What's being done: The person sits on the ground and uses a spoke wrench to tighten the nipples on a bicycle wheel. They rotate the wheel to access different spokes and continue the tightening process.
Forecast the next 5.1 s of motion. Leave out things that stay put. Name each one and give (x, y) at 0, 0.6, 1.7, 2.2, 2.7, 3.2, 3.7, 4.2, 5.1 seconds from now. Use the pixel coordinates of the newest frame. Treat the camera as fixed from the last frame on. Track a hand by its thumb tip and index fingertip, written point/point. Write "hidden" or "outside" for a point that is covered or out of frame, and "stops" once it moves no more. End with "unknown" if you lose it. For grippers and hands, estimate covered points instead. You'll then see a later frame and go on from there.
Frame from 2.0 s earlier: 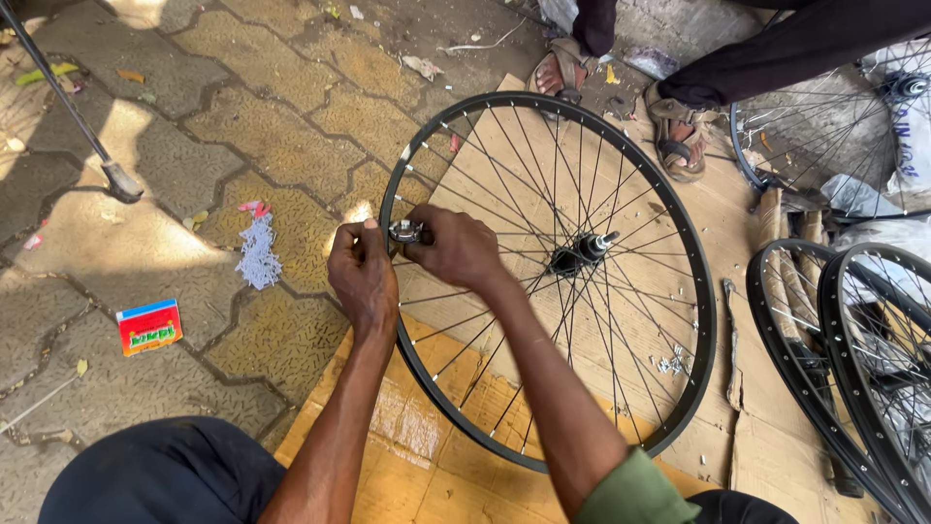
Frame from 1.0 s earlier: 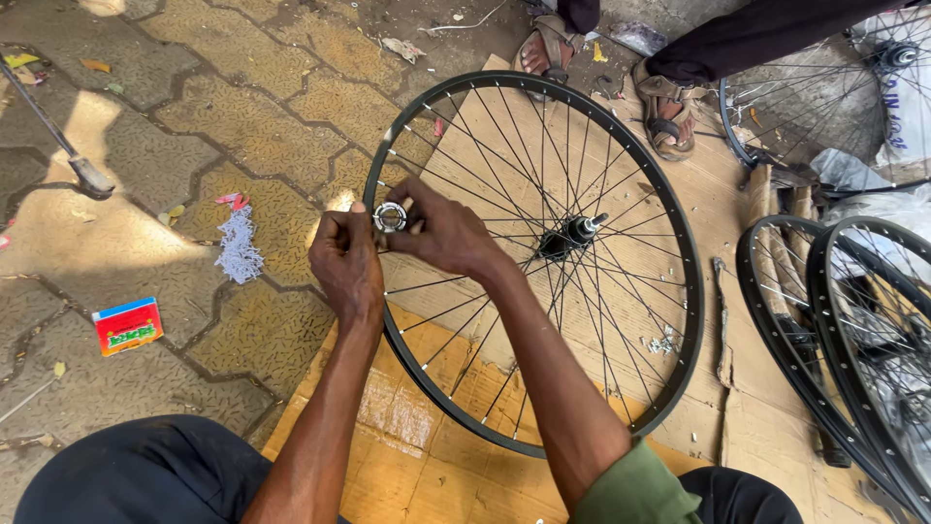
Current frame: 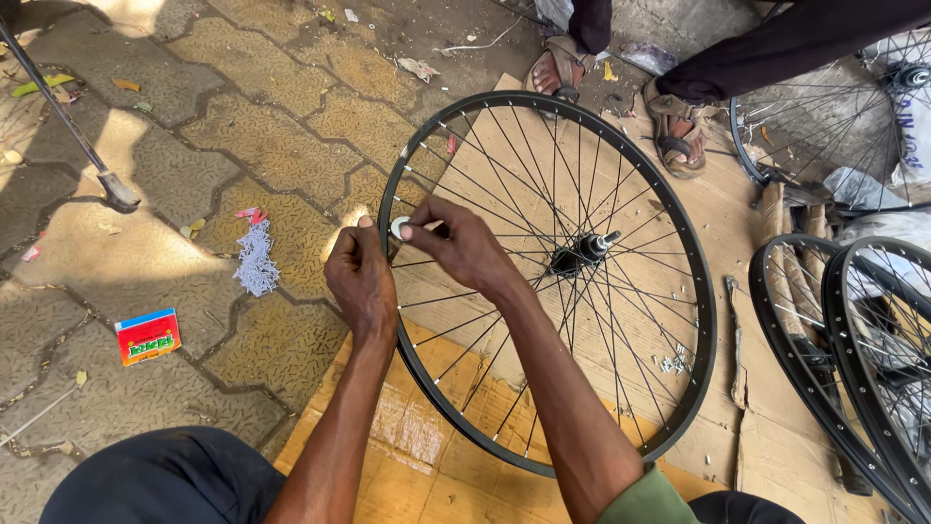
round silver spoke wrench: (402, 229) (402, 232) (401, 263) (398, 260) (401, 265) (402, 270) (400, 268) (402, 272) (399, 263)
right hand: (400, 238)/(414, 227) (398, 246)/(419, 227) (404, 283)/(391, 247) (396, 279)/(414, 261) (395, 290)/(401, 268) (400, 285)/(403, 270) (403, 279)/(409, 265) stops

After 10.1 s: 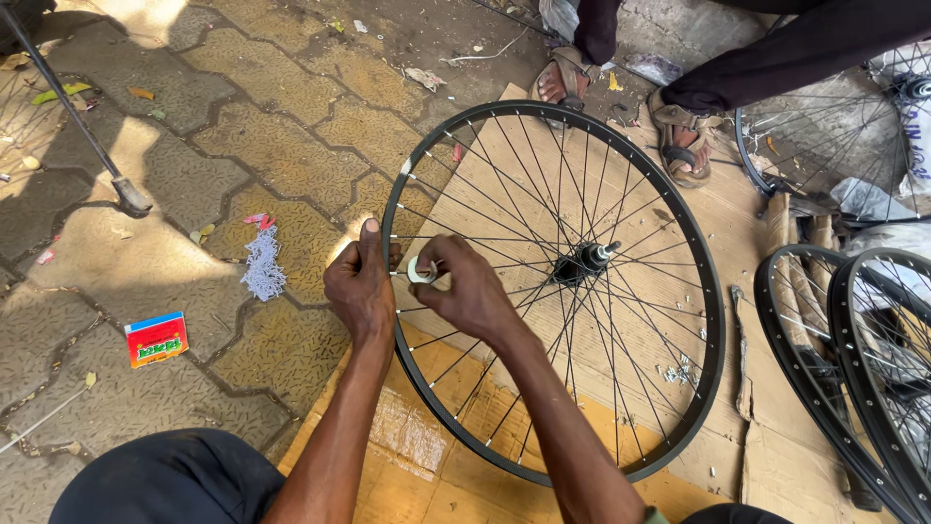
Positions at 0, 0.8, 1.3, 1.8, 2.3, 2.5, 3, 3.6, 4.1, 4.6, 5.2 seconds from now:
round silver spoke wrench: (420, 269) (426, 306) (407, 243) (406, 232) (408, 242) (403, 238) (403, 238) (406, 237) stops
left hand: (371, 219)/(393, 251) (371, 216)/(395, 247) (367, 220)/(388, 250) (373, 226)/(387, 233) (378, 228)/(390, 240) (378, 225)/(392, 238) (376, 225)/(389, 237) (378, 228)/(391, 242) (377, 226)/(388, 246) (379, 229)/(389, 255) (381, 230)/(387, 256)
right hand: (410, 290)/(422, 272) (425, 325)/(418, 293) (398, 266)/(415, 248) (404, 251)/(415, 237) (400, 257)/(415, 238) (401, 248)/(420, 236) (399, 252)/(417, 242) (401, 248)/(420, 240) (397, 261)/(417, 247) (412, 252)/(422, 244) (419, 252)/(425, 242)

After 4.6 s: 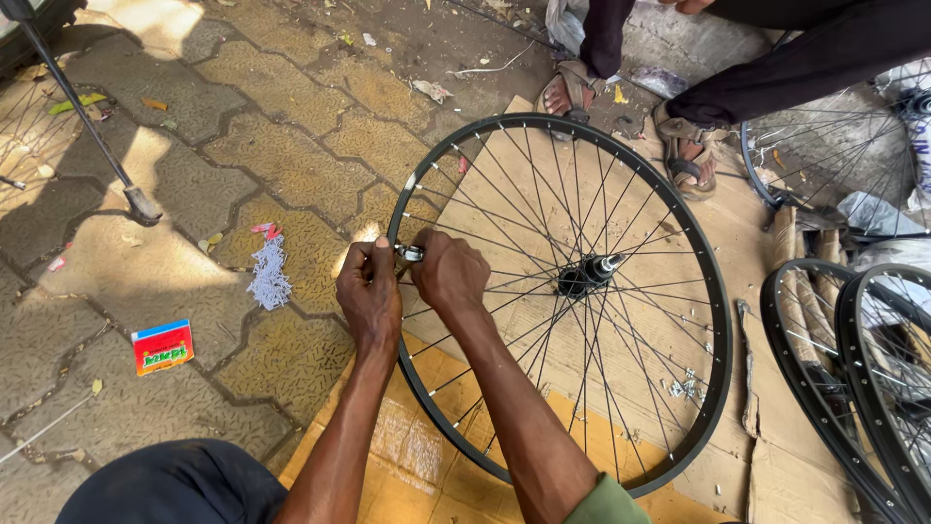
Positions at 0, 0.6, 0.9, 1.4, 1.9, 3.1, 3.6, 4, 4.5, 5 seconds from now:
right hand: (412, 262)/(423, 254) (419, 262)/(426, 251) (402, 251)/(422, 251) (404, 262)/(421, 251) (407, 266)/(418, 256) (409, 260)/(432, 238) (404, 260)/(415, 258) (410, 256)/(420, 247) (409, 272)/(413, 259) (401, 246)/(412, 253)

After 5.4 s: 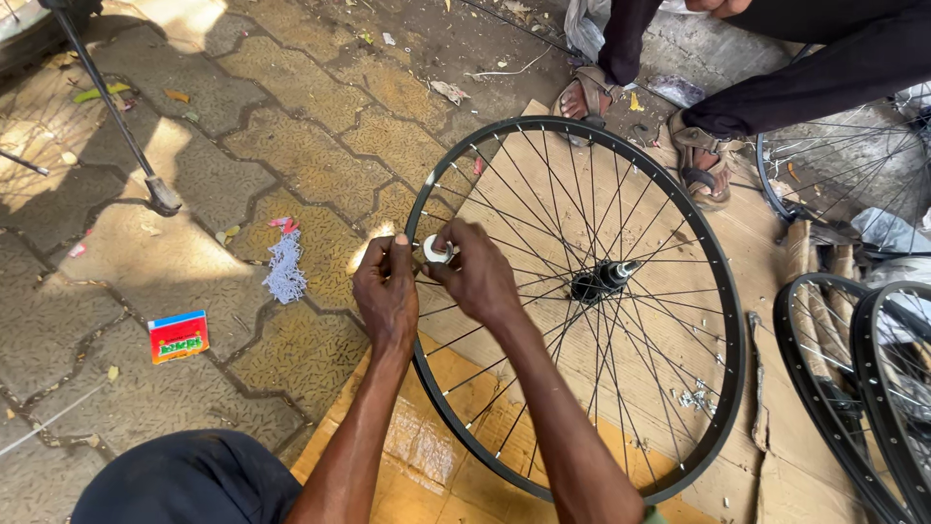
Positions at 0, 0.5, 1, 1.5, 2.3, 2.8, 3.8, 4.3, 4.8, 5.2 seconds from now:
round silver spoke wrench: (438, 249) (428, 250) (438, 284) (422, 281) stops
left hand: (401, 237)/(410, 260) (402, 238)/(411, 256) (388, 232)/(395, 287) (390, 236)/(393, 286) (391, 238)/(396, 283) (391, 236)/(393, 285) (392, 236)/(398, 281) (394, 237)/(401, 280) (396, 237)/(409, 272) (392, 238)/(402, 277)
right hand: (427, 266)/(442, 250) (424, 267)/(438, 259) (435, 296)/(428, 272) (423, 300)/(430, 279) (418, 297)/(424, 275) (418, 300)/(426, 270) (420, 300)/(425, 285) (424, 300)/(431, 278) (427, 299)/(438, 276) (422, 297)/(423, 282)

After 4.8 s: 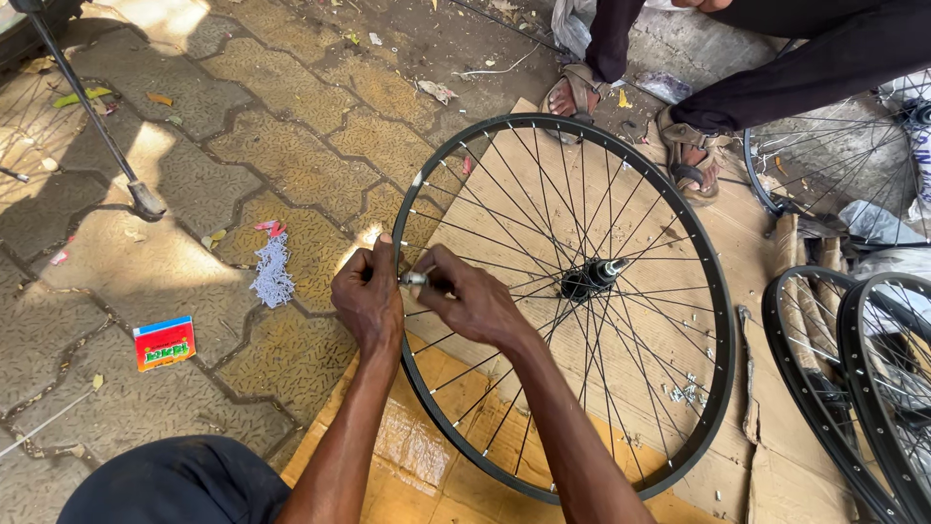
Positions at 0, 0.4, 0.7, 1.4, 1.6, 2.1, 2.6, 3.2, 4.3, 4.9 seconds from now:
round silver spoke wrench: (415, 278) (412, 285) (410, 281) (410, 278) (417, 282) (416, 312) (408, 262) stops
left hand: (383, 240)/(397, 275) (379, 241)/(390, 280) (382, 241)/(392, 280) (378, 239)/(382, 287) (381, 238)/(383, 286) (381, 237)/(381, 286) (383, 240)/(397, 251) (368, 239)/(380, 279) (384, 238)/(390, 271) (385, 239)/(391, 272)
right hand: (415, 303)/(426, 279) (411, 301)/(412, 285) (408, 302)/(422, 296) (403, 301)/(420, 292) (415, 303)/(426, 274) (419, 326)/(406, 296) (404, 285)/(417, 265) (409, 278)/(424, 250) (408, 283)/(420, 263) (408, 279)/(427, 258)

